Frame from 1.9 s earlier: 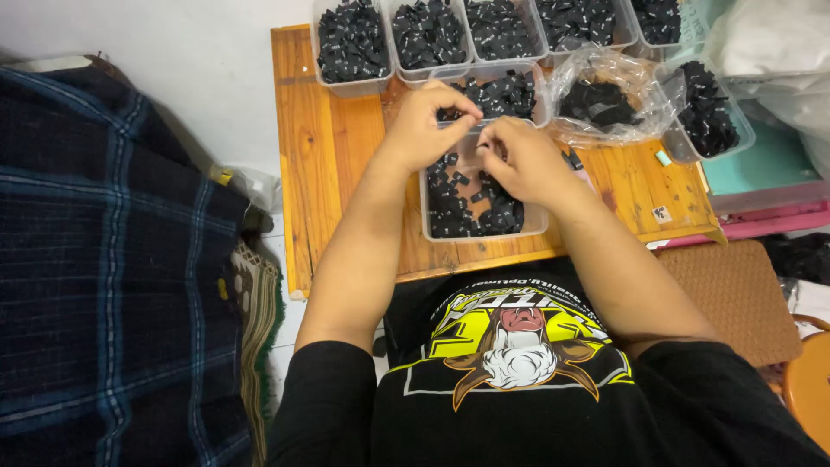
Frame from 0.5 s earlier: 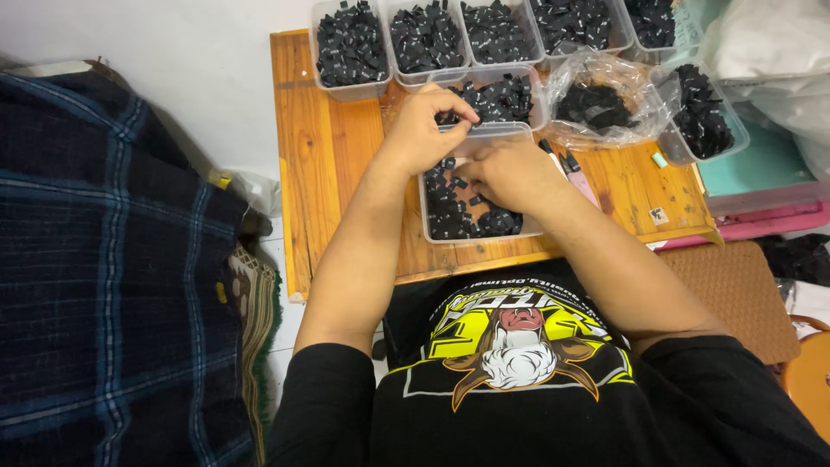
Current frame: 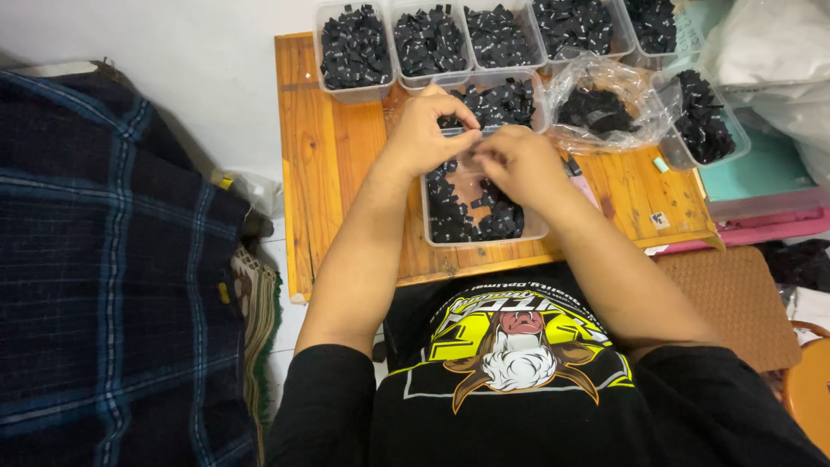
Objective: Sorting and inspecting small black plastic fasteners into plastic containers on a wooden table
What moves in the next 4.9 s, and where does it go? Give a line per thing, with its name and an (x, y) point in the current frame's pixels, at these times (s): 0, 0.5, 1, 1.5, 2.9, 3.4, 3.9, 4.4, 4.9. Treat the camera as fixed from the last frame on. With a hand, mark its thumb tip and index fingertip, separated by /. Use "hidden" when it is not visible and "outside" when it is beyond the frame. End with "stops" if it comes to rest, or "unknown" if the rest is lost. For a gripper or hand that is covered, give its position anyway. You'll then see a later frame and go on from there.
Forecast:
small black tag: (477, 153) (483, 134) (463, 115) hidden hidden hidden hidden hidden hidden
left hand: (478, 134)/(475, 129) (481, 138)/(479, 131) (465, 119)/(465, 117) (467, 119)/(476, 107) (467, 130)/(476, 119) stops
right hand: (478, 159)/(476, 153) (486, 137)/(487, 137) (471, 163)/(477, 158) (487, 167)/(497, 164) (445, 226)/(432, 216) (494, 222)/(502, 233) (491, 213)/(476, 219) (489, 222)/(483, 229) (477, 203)/(474, 207)

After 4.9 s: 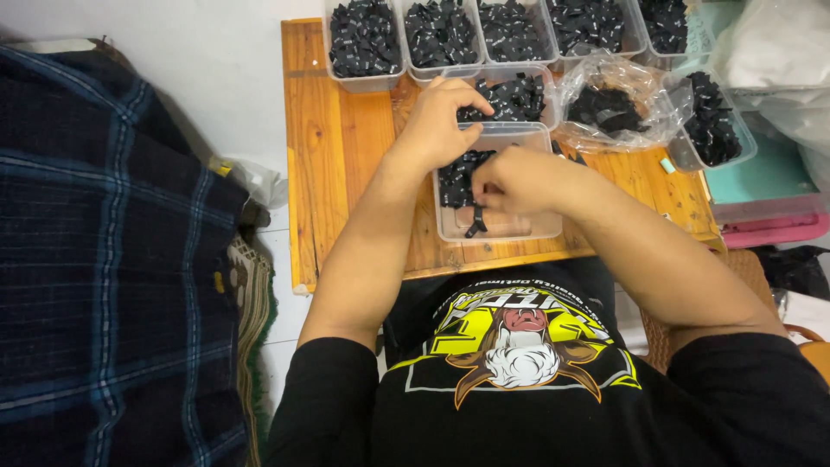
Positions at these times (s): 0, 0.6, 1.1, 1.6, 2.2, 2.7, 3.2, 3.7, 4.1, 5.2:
left hand: (482, 124)/(490, 117) (482, 125)/(491, 117) (485, 136)/(489, 131) (495, 141)/(492, 125) (491, 114)/(492, 112) (497, 129)/(497, 128) (492, 112)/(495, 111) (475, 98)/(475, 97) (474, 104)/(481, 96) (495, 129)/(490, 129)
right hand: (486, 200)/(483, 204) (475, 177)/(472, 175) (472, 180)/(476, 176) (497, 133)/(498, 127) (510, 125)/(508, 105) (509, 130)/(510, 109) (502, 131)/(512, 101) (479, 169)/(477, 155) (485, 182)/(483, 181) (497, 132)/(501, 123)

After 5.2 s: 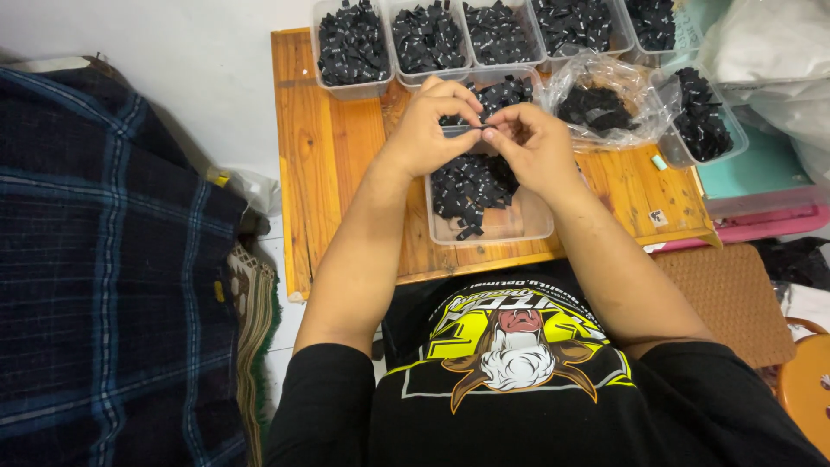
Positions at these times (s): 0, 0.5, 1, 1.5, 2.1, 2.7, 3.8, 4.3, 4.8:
small black tag: (484, 126) (485, 127) (484, 116) (469, 109) (461, 104) hidden hidden hidden hidden
small black tag: hidden hidden hidden hidden hidden hidden (485, 133) (474, 113) hidden
left hand: (483, 131)/(478, 131) (483, 133)/(473, 129) (481, 121)/(475, 119) (473, 111)/(468, 110) (466, 105)/(465, 107) (462, 104)/(469, 80) (481, 133)/(481, 131) (475, 115)/(471, 118) (468, 106)/(472, 98)
right hand: (486, 133)/(490, 124) (493, 132)/(495, 115) (501, 133)/(497, 108) (498, 128)/(499, 119) (464, 187)/(464, 159) (473, 188)/(474, 186) (483, 140)/(486, 143) (486, 151)/(480, 155) (478, 171)/(474, 168)

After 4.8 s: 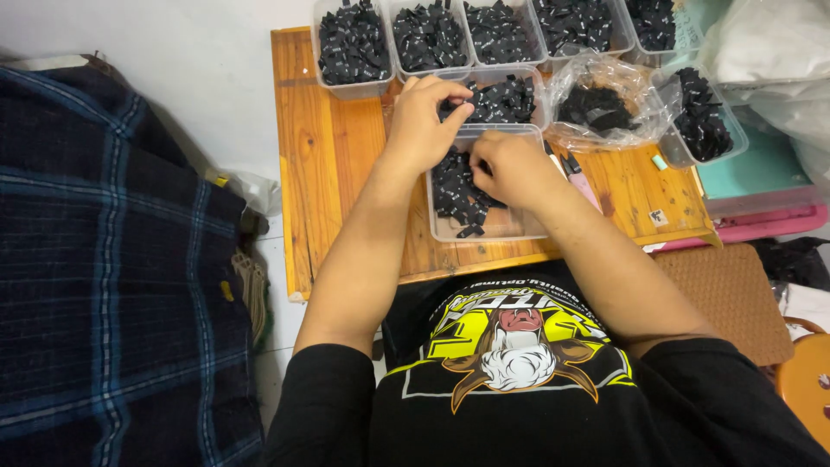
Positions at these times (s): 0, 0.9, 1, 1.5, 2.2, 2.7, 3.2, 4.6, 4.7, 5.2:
small black tag: hidden (487, 131) (486, 130) (472, 112) hidden hidden hidden hidden hidden hidden
small black tag: hidden hidden hidden hidden (485, 126) (469, 104) hidden hidden hidden hidden
small black tag: hidden hidden hidden hidden hidden (480, 134) (489, 126) (486, 125) (479, 113) hidden
left hand: (469, 105)/(473, 97) (483, 138)/(482, 131) (481, 134)/(480, 131) (474, 118)/(480, 108) (479, 126)/(478, 125) (470, 110)/(473, 102) (484, 130)/(484, 120) (483, 124)/(478, 123) (481, 116)/(477, 117) (483, 130)/(481, 126)
right hand: (478, 170)/(475, 167) (493, 138)/(502, 130) (492, 137)/(501, 127) (472, 175)/(470, 173) (488, 131)/(485, 131) (483, 139)/(482, 138) (486, 136)/(491, 116) (482, 137)/(490, 139) (479, 139)/(488, 142) (479, 135)/(483, 138)

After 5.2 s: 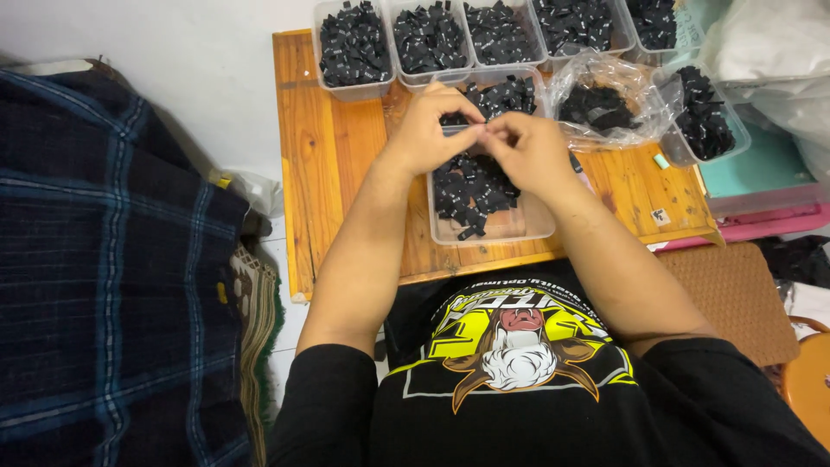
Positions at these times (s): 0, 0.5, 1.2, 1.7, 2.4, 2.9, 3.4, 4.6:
left hand: (484, 129)/(482, 126) (476, 116)/(476, 112) (476, 114)/(479, 111) (482, 122)/(489, 116) (476, 109)/(476, 107) (473, 110)/(478, 97) (471, 111)/(478, 106) (476, 109)/(473, 110)
right hand: (480, 134)/(484, 138) (470, 191)/(471, 170) (488, 129)/(484, 123) (494, 125)/(497, 102) (483, 132)/(496, 114) (477, 182)/(476, 181) (474, 176)/(471, 174) (477, 151)/(477, 152)

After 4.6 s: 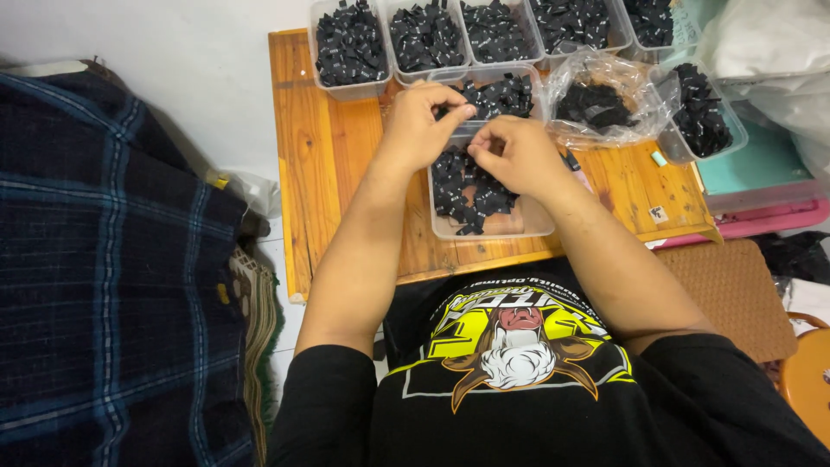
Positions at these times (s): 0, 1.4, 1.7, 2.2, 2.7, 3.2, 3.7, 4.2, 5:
small black tag: hidden hidden (468, 151) (481, 128) (474, 124) hidden hidden hidden hidden
small black tag: hidden hidden hidden hidden hidden hidden hidden (457, 167) (477, 131)
left hand: (473, 108)/(471, 108) (465, 117)/(472, 119) (464, 124)/(475, 124) (474, 132)/(475, 122) (475, 126)/(470, 122) (469, 117)/(470, 110) (462, 115)/(474, 112) (464, 122)/(474, 119) (474, 134)/(475, 124)
right hand: (475, 150)/(474, 150) (473, 178)/(476, 162) (467, 150)/(477, 151) (485, 133)/(487, 110) (475, 136)/(495, 119) (464, 198)/(449, 184) (467, 163)/(467, 163) (461, 171)/(460, 166) (480, 141)/(482, 134)

